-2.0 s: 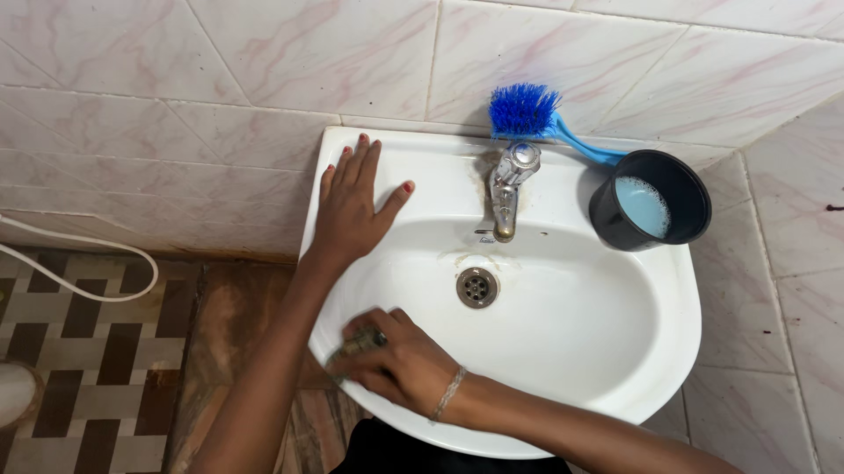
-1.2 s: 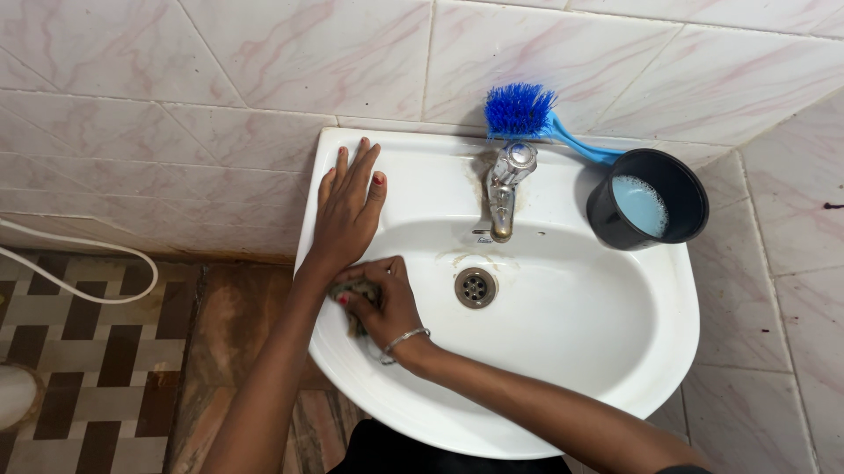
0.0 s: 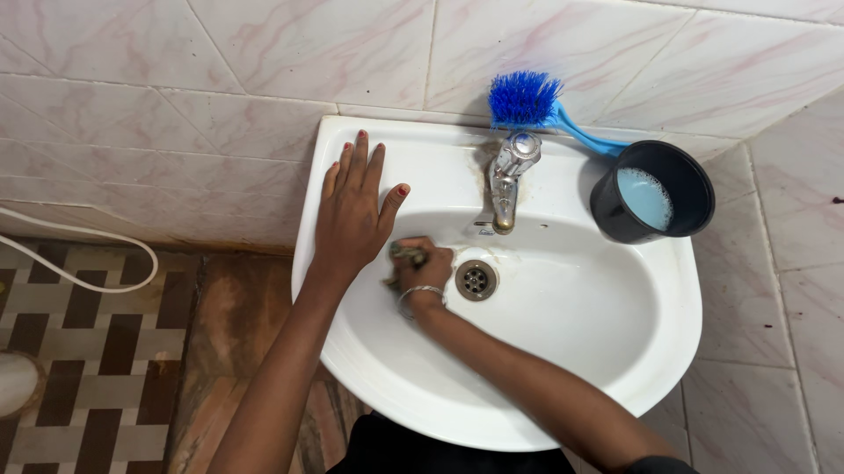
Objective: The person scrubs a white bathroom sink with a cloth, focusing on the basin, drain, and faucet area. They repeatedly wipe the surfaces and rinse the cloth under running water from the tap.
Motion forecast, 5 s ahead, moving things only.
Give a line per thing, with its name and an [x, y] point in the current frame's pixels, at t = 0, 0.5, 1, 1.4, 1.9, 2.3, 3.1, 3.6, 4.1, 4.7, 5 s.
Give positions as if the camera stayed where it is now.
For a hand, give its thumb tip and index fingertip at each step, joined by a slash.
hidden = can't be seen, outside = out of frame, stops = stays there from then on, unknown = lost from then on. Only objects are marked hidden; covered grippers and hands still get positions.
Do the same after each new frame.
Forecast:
green and tan cloth rag: [407, 261] [427, 280] [448, 263] [453, 325] [469, 332] [488, 271] [435, 266] [537, 293] [468, 306] [451, 271] [441, 249]
right hand: [394, 253]/[399, 249] [432, 276]/[426, 257] [458, 281]/[445, 260] [463, 340]/[442, 318] [478, 350]/[463, 329] [500, 289]/[485, 280] [436, 270]/[424, 253] [553, 295]/[542, 274] [475, 309]/[458, 302] [470, 276]/[465, 272] [462, 270]/[441, 254]

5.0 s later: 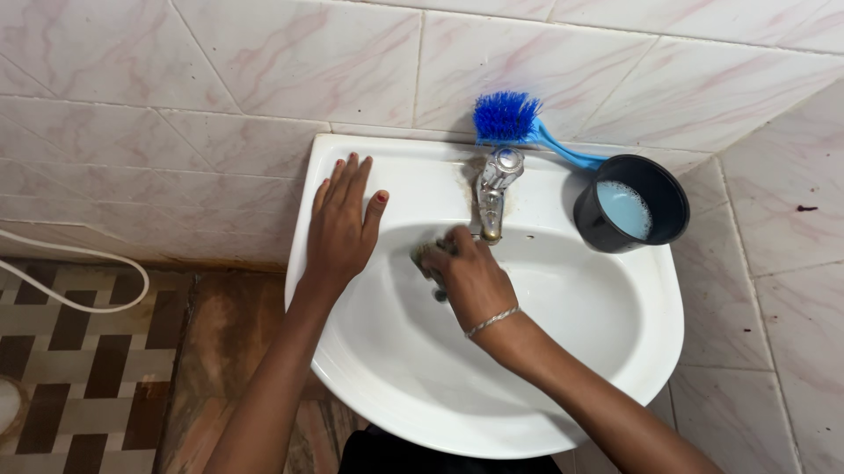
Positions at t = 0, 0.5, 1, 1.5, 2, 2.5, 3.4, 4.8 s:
green and tan cloth rag: [430, 261] [437, 194] [437, 181] [458, 176] [397, 173] [351, 169] [401, 175] [339, 198]
left hand: [383, 194]/[366, 160] [426, 227]/[392, 154] [430, 209]/[438, 180] [441, 201]/[460, 174] [381, 193]/[406, 169] [322, 195]/[355, 170] [405, 193]/[412, 172] [318, 190]/[341, 174]
right hand: [451, 281]/[431, 265] [482, 225]/[486, 203] [501, 236]/[508, 201] stops

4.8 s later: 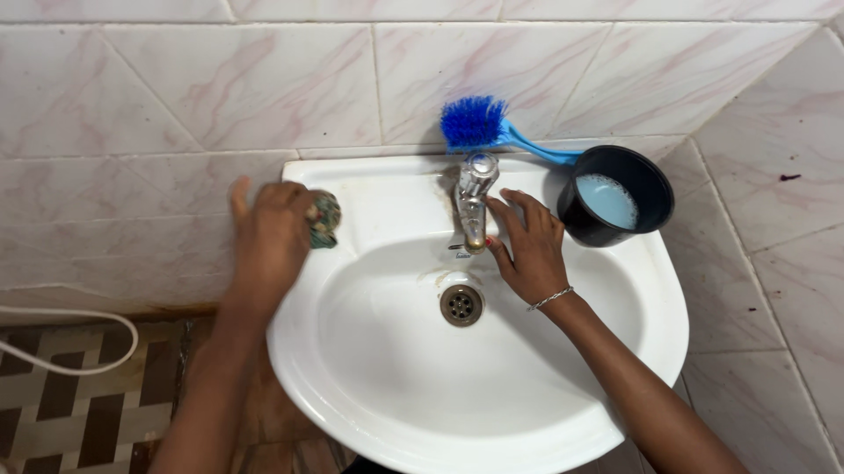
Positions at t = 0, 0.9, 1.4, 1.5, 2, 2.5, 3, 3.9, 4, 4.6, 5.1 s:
green and tan cloth rag: [320, 217] [355, 245] [368, 190] [401, 188] [357, 210] [444, 202] [368, 254] [352, 235] [366, 203] [343, 225] [397, 208]
left hand: [300, 212]/[320, 193] [341, 254]/[336, 221] [355, 213]/[359, 169] [385, 213]/[392, 167] [341, 227]/[341, 192] [424, 217]/[443, 180] [350, 264]/[360, 237] [353, 240]/[331, 200] [375, 209]/[345, 174] [349, 222]/[332, 192] [394, 225]/[395, 189]

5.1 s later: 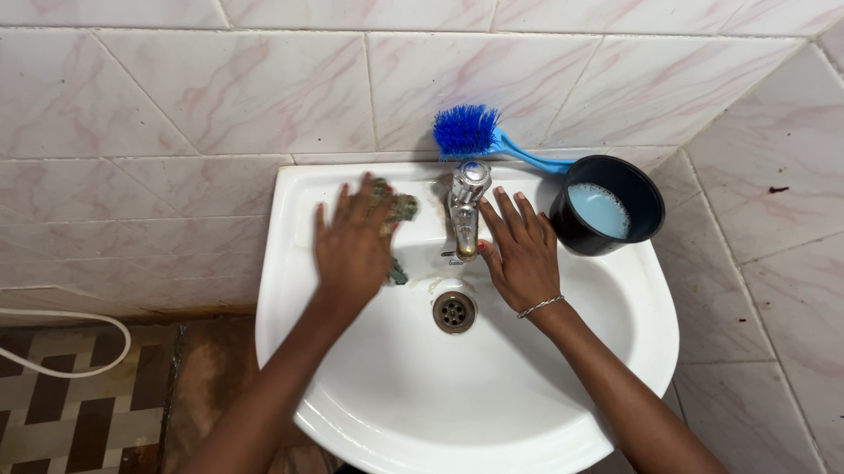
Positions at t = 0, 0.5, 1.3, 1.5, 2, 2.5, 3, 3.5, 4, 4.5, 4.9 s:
green and tan cloth rag: [392, 213] [425, 196] [333, 260] [330, 235] [322, 241] [355, 235] [365, 192] [362, 188] [363, 172] [418, 174] [290, 225]
left hand: [389, 230]/[390, 195] [433, 214]/[419, 175] [321, 277]/[321, 235] [314, 232]/[315, 196] [308, 244]/[305, 217] [339, 251]/[343, 221] [368, 198]/[362, 192] [348, 211]/[354, 171] [355, 193]/[355, 171] [398, 198]/[406, 173] [263, 217]/[264, 209]

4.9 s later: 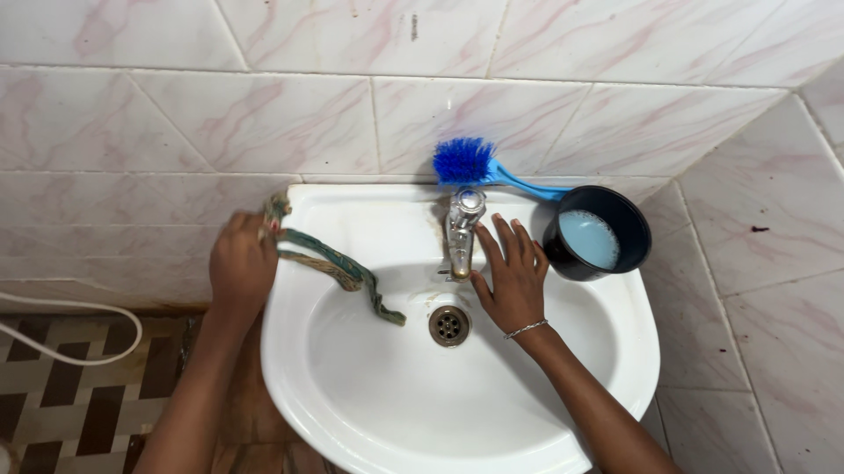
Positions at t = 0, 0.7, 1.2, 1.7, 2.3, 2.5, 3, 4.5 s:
green and tan cloth rag: [293, 237] [342, 267] [359, 229] [366, 225] [359, 224] [392, 224] [351, 242] [344, 256]
left hand: [267, 229]/[268, 221] [359, 283]/[327, 227] [353, 209]/[343, 221] [396, 233]/[359, 193] [397, 247]/[384, 209] [414, 265]/[423, 221] [368, 260]/[374, 218] [335, 281]/[349, 248]

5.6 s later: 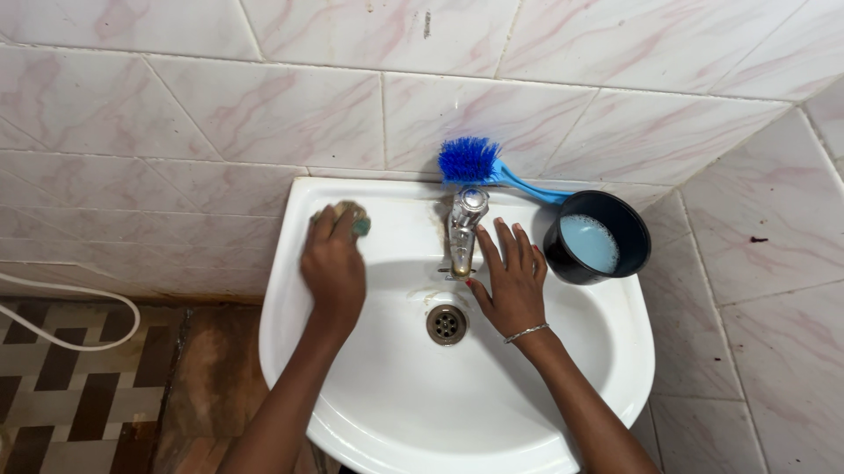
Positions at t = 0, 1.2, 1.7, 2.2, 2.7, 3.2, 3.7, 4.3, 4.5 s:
green and tan cloth rag: [351, 220] [423, 213] [358, 269] [443, 244] [362, 226] [352, 206] [348, 243] [355, 242] [360, 226]
left hand: [351, 232]/[349, 206] [408, 228]/[434, 206] [348, 291]/[362, 269] [426, 251]/[446, 229] [348, 228]/[348, 201] [341, 220]/[349, 195] [319, 267]/[335, 244] [344, 278]/[351, 246] [359, 250]/[355, 209]

